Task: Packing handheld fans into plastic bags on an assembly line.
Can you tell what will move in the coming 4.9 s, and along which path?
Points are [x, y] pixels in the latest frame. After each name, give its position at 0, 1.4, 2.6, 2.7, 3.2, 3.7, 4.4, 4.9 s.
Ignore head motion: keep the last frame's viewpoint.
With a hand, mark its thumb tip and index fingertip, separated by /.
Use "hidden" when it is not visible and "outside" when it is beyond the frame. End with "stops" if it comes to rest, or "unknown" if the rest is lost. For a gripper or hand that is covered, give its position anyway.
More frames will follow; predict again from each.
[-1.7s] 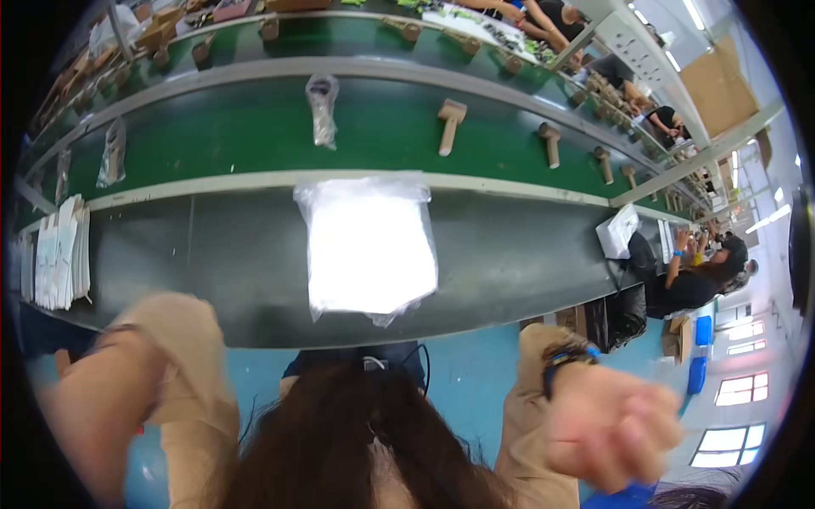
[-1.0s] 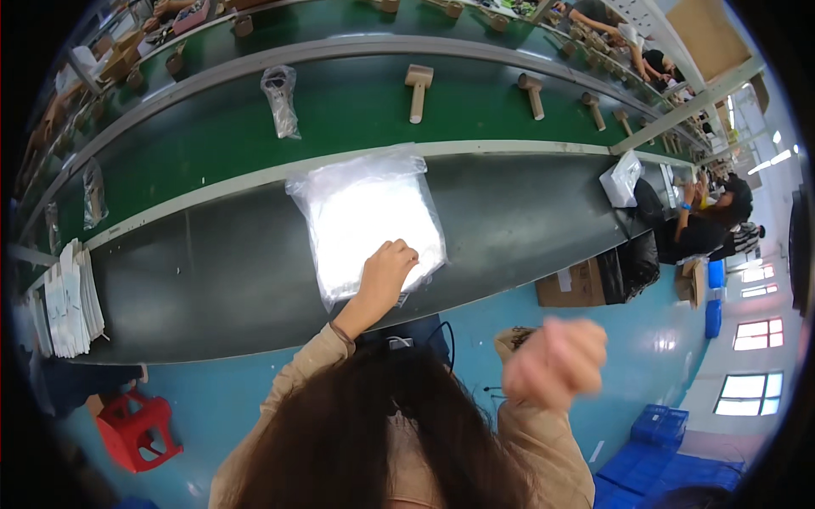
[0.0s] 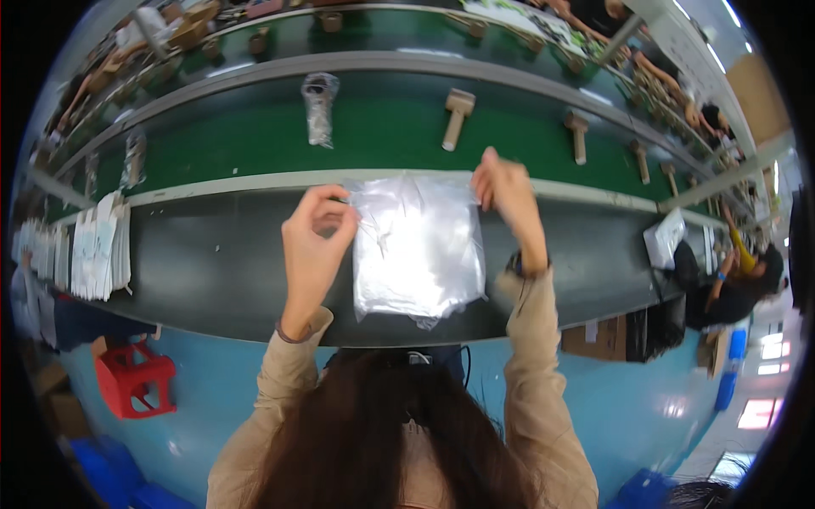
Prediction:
beige handheld fan: [456, 116] [613, 270] [520, 252] [509, 256] [508, 260] [514, 274] stops
clear plastic bag: [410, 223] [504, 251] [494, 256] [496, 271] [510, 270] [516, 278] stops
left hand: [352, 212]/[347, 196] [484, 234]/[492, 224] [476, 252]/[477, 256] [492, 251]/[492, 254] [510, 273]/[514, 241] [518, 281]/[515, 238] [519, 295]/[522, 249] [519, 284]/[531, 260]
right hand: [482, 165]/[474, 183] [600, 277]/[655, 263] [505, 258]/[549, 233] [499, 265]/[535, 233] [531, 257]/[537, 242] [534, 253]/[536, 249] [535, 272]/[536, 261] [538, 272]/[540, 268]

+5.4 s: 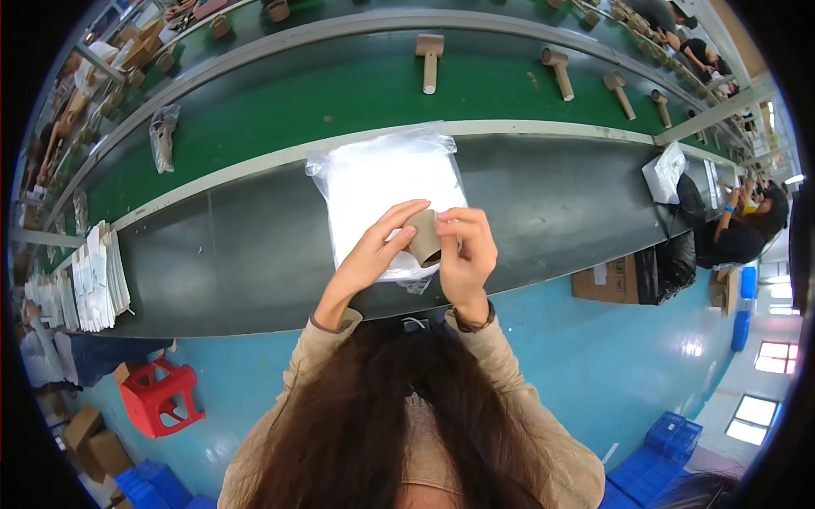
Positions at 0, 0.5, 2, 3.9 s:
beige handheld fan: [424, 237] [430, 231] [428, 219] [419, 217]
clear plastic bag: [422, 248] [423, 245] [412, 222] [432, 205]
left hand: [413, 226]/[423, 200] [409, 220]/[416, 210] [437, 234]/[423, 195] [427, 233]/[401, 199]
right hand: [442, 227]/[442, 223] [416, 247]/[451, 200] [455, 228]/[455, 180] [462, 235]/[464, 220]

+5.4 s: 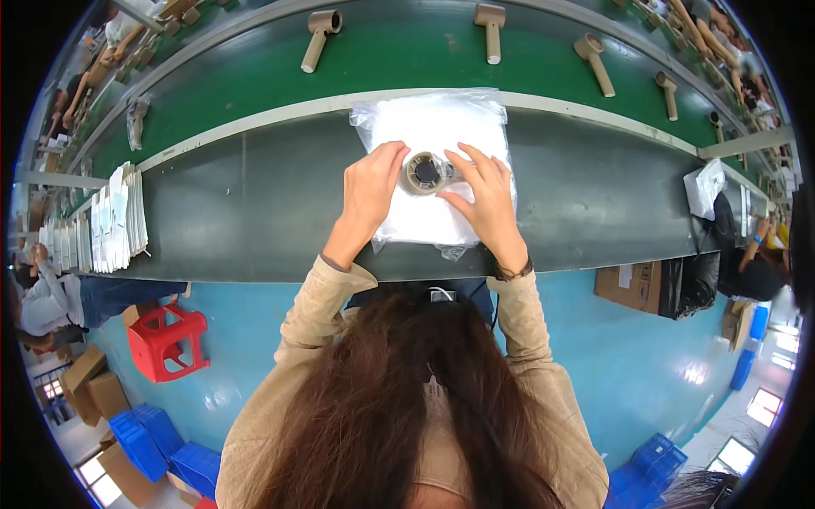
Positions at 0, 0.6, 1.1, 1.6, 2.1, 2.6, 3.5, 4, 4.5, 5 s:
beige handheld fan: [427, 173] [464, 126] [422, 114] [401, 29] [401, 29] [364, 32] [287, 53] stops
beige handheld fan: [320, 37] [320, 37] [320, 37] [287, 33] outside outside outside [448, 108] [482, 136] [492, 141]
clear plastic bag: [429, 173] [464, 124] [423, 116] [403, 36] [403, 36] [367, 38] [284, 55] stops
left hand: [405, 152]/[402, 147] [432, 152]/[431, 135] [317, 67]/[324, 68] [301, 49]/[292, 54] [379, 32]/[368, 25] [365, 12]/[360, 12] [321, 11]/[318, 10] [457, 151]/[449, 122] [473, 228]/[471, 220] [459, 221]/[461, 214]
right hand: [440, 197]/[452, 153] [464, 158]/[489, 148] [433, 134]/[459, 117] [421, 34]/[441, 19] [436, 23]/[433, 23] [373, 21]/[374, 19] outside [501, 93]/[496, 75] [492, 145]/[506, 129] [473, 216]/[468, 225]

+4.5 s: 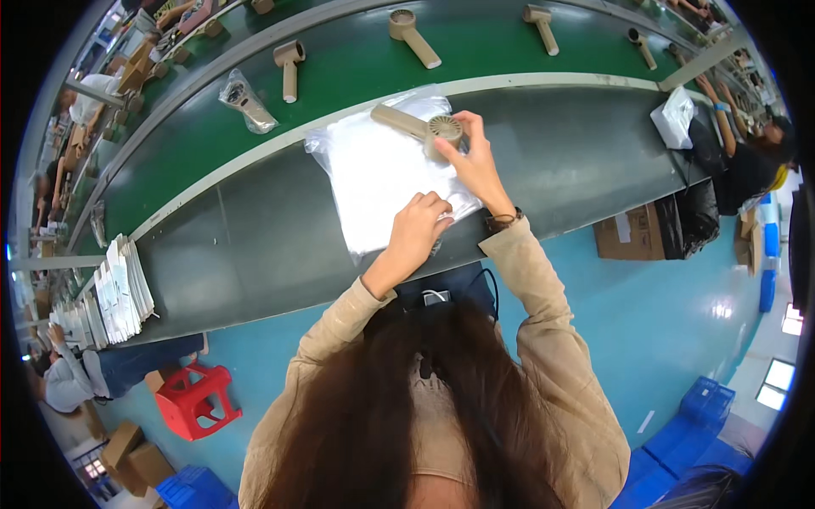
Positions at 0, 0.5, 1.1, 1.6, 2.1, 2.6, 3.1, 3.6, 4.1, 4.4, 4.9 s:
beige handheld fan: [423, 129] [432, 130] [432, 130] [432, 130] [535, 150] [516, 207] [505, 191] [441, 206] [370, 238] [337, 218] [344, 224]
clear plastic bag: hidden [437, 222] [440, 227] [449, 212] [460, 205] [472, 224] [485, 192] [431, 229] [398, 246] [334, 238] [333, 228]
left hand: [451, 222]/[447, 215] [433, 217]/[434, 211] [443, 245]/[431, 229] [422, 213]/[416, 209] [444, 203]/[440, 200] [466, 207]/[466, 205] [482, 203]/[475, 191] [461, 207]/[444, 174] [463, 204]/[451, 159] [433, 204]/[418, 151] [448, 205]/[437, 163]
right hand: [445, 137]/[455, 120] [447, 210]/[446, 221] [445, 219]/[447, 217] [486, 199]/[489, 183] [554, 173]/[575, 141] [510, 232]/[532, 190] [482, 215]/[498, 168] [481, 208]/[493, 174] [494, 170]/[490, 169] [470, 148]/[469, 149] [464, 187]/[460, 187]

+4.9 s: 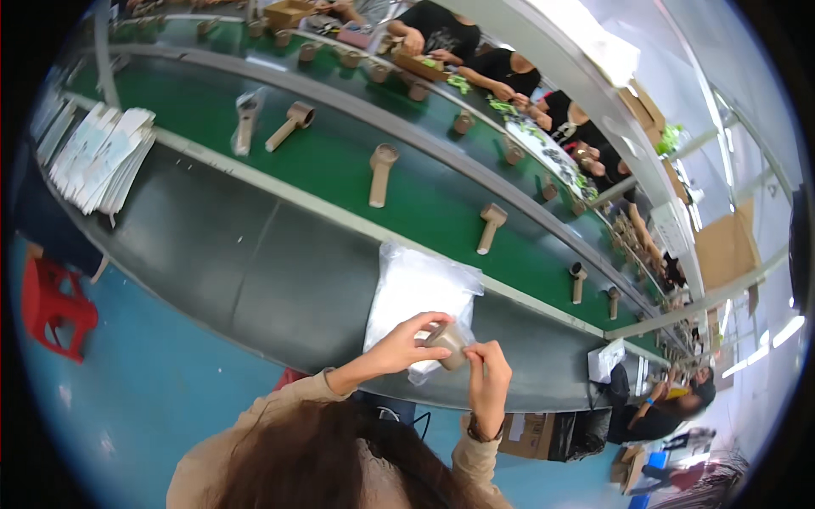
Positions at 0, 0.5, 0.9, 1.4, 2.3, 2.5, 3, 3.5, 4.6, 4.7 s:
beige handheld fan: [446, 346] [454, 350] [459, 257] [460, 202] stops
beige handheld fan: [292, 123] [292, 123] [292, 123] [256, 104] [446, 314] [440, 304] [460, 305] [531, 352] [509, 356] [505, 356]
clear plastic bag: [450, 347] [453, 354] [457, 251] [456, 208] stops
clear plastic bag: hidden hidden hidden hidden [441, 360] [447, 354] [449, 361] [443, 363] [452, 371] [448, 375]
left hand: [449, 357]/[455, 325] [460, 324]/[465, 322] [352, 150]/[355, 145] [259, 112]/[243, 114] [447, 358]/[441, 351] [438, 344]/[434, 339] [442, 350]/[438, 344] [440, 344]/[436, 341] [457, 370]/[465, 346] [455, 376]/[467, 341]
right hand: [470, 353]/[469, 352] [447, 368]/[490, 327] [439, 276]/[448, 268] [442, 197]/[459, 185] [450, 349]/[453, 339] [466, 345]/[472, 337] [465, 292]/[463, 272] [515, 366]/[547, 324] [491, 365]/[521, 330] [493, 365]/[517, 327]

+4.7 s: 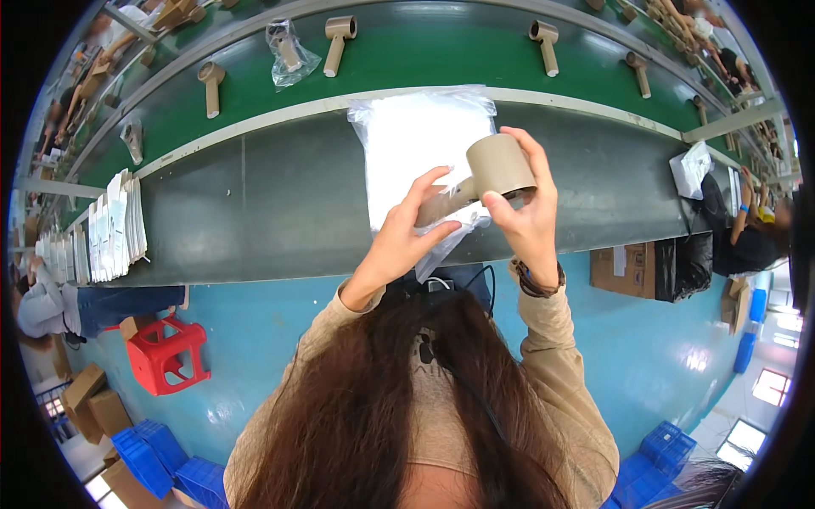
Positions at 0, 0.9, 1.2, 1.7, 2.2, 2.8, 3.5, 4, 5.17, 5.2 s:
beige handheld fan: [486, 178] [451, 226] [452, 245] [443, 194] [434, 185] [393, 187] [415, 198] [419, 189] [387, 187] [385, 184]
clear plastic bag: [446, 227] [464, 256] [455, 260] [451, 222] [455, 214] [400, 210] [412, 210] [415, 201] [389, 198] [389, 193]
left hand: [459, 225]/[452, 174] [461, 239]/[451, 172] [471, 263]/[466, 196] [449, 214]/[421, 153] [414, 221]/[410, 210] [370, 199]/[361, 194] [381, 222]/[375, 209] [388, 213]/[383, 195] [342, 190]/[336, 180] [338, 184]/[333, 175]
right hand: [491, 196]/[506, 131] [462, 197]/[476, 160] [460, 187]/[462, 162] [448, 240]/[450, 206] [447, 225]/[455, 207] [415, 233]/[430, 201] [438, 234]/[437, 220] [434, 245]/[431, 236] [416, 234]/[407, 232] [413, 231]/[407, 228]

